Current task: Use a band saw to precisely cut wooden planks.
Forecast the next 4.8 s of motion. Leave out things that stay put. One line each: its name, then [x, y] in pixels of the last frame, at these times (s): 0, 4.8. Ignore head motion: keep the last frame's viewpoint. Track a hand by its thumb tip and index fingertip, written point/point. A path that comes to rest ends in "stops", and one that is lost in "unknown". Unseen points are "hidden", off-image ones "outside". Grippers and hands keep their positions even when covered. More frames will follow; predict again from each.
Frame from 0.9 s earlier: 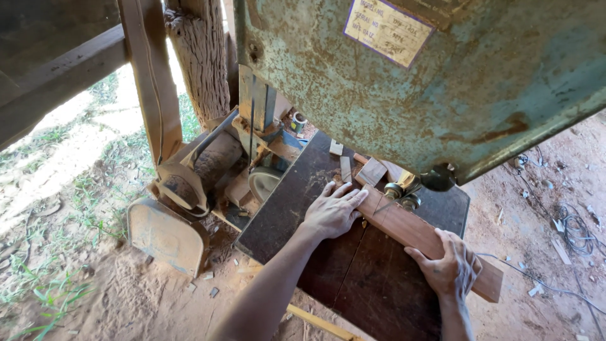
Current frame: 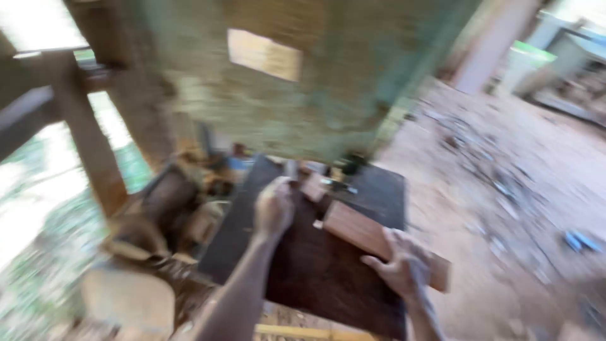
left hand: [284, 184]/[288, 177] [332, 283]/[334, 262]
right hand: [365, 249]/[389, 220] outside

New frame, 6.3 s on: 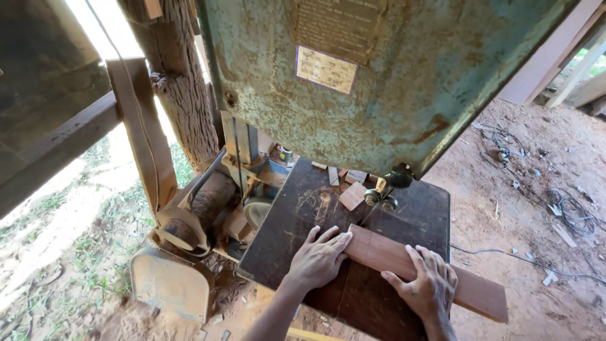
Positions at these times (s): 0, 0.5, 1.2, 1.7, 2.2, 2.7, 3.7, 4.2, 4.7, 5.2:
reddish-brown wooden plank: [426, 273] [423, 272] [423, 272] [423, 270] [423, 269] [423, 268] [421, 263] [421, 261] stops
left hand: [343, 257]/[347, 234] [341, 254]/[346, 232] [341, 252]/[346, 231] [341, 251]/[347, 230] [342, 249]/[347, 229] [342, 247]/[348, 227] [343, 244]/[348, 223] [343, 242]/[348, 222] [342, 240]/[348, 222] [343, 237]/[349, 219]
right hand: [384, 275]/[411, 250] [383, 273]/[410, 248] [384, 272]/[410, 247] [384, 271]/[411, 246] [385, 269]/[412, 244] [385, 267]/[412, 243] [385, 264]/[412, 240] [384, 263]/[412, 239] stops

